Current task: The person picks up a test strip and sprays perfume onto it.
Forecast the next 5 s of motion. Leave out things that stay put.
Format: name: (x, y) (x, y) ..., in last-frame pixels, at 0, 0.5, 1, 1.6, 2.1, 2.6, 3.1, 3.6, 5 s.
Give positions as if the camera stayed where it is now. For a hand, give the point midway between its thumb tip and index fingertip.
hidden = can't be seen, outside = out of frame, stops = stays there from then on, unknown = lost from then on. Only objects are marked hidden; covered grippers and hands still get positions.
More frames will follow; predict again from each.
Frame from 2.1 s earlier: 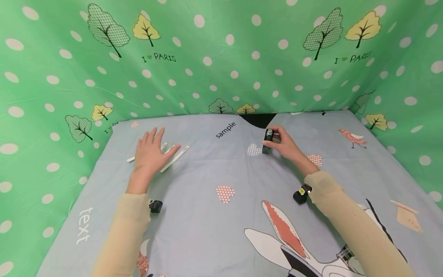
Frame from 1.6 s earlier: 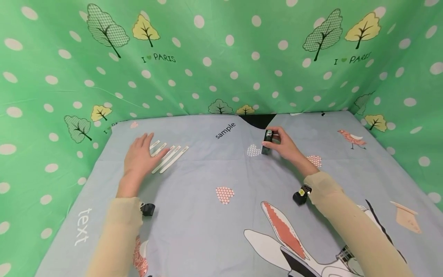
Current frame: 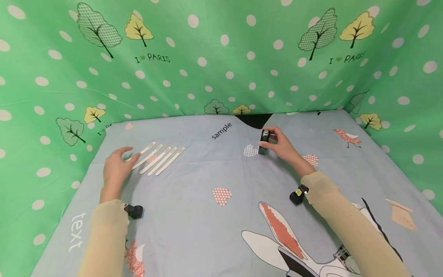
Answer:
left hand: (130, 150) (127, 153) (125, 155) (122, 161) (122, 160) (122, 160) (121, 162) (119, 162) (123, 156)

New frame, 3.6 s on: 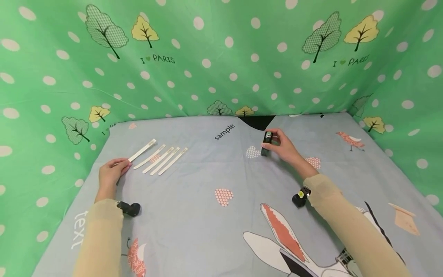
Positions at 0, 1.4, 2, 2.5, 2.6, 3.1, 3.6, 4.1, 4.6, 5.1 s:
white paper test strip: (141, 152) (142, 143) (152, 137) (162, 136) (164, 137) (172, 138) (178, 139) (183, 141) stops
left hand: (123, 161) (127, 156) (137, 149) (147, 149) (148, 148) (155, 149) (161, 151) (166, 152) (168, 151) (169, 150)

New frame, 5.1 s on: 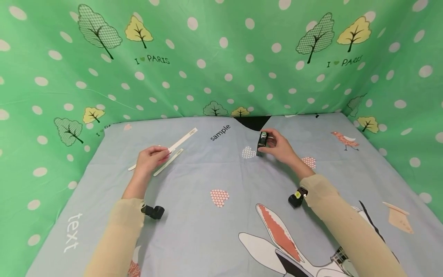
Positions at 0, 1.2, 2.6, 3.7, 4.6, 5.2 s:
dark glass perfume bottle: (262, 144) (260, 142) (256, 140) (251, 143) (243, 145) (239, 144)
white paper test strip: (181, 141) (185, 139) (186, 139) (190, 138) (194, 137) (197, 135)
left hand: (164, 151) (167, 149) (168, 148) (173, 148) (176, 146) (178, 143)
right hand: (259, 139) (257, 136) (251, 133) (245, 137) (233, 144) (229, 142)

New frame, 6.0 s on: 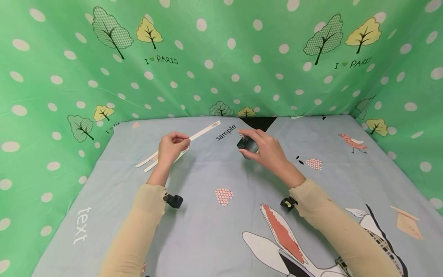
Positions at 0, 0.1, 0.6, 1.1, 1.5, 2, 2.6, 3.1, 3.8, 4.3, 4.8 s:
dark glass perfume bottle: (248, 144) (248, 144) (251, 145) (253, 145) (254, 145) (255, 146) stops
left hand: (185, 139) (185, 139) (184, 138) (184, 137) (186, 137) (188, 135) (191, 132) (193, 137) (187, 138) (181, 139) (176, 139)
right hand: (237, 141) (238, 141) (241, 142) (243, 142) (245, 142) (245, 142) (246, 144) stops

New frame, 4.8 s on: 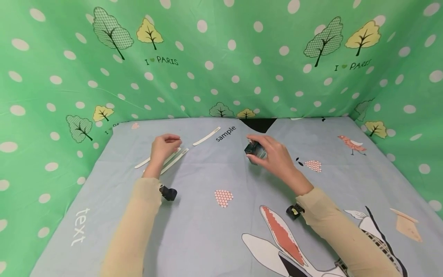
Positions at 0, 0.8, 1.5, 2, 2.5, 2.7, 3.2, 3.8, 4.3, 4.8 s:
left hand: (176, 140) (172, 143) (163, 152) (159, 159) (157, 164) (156, 165) (156, 167) (156, 170) stops

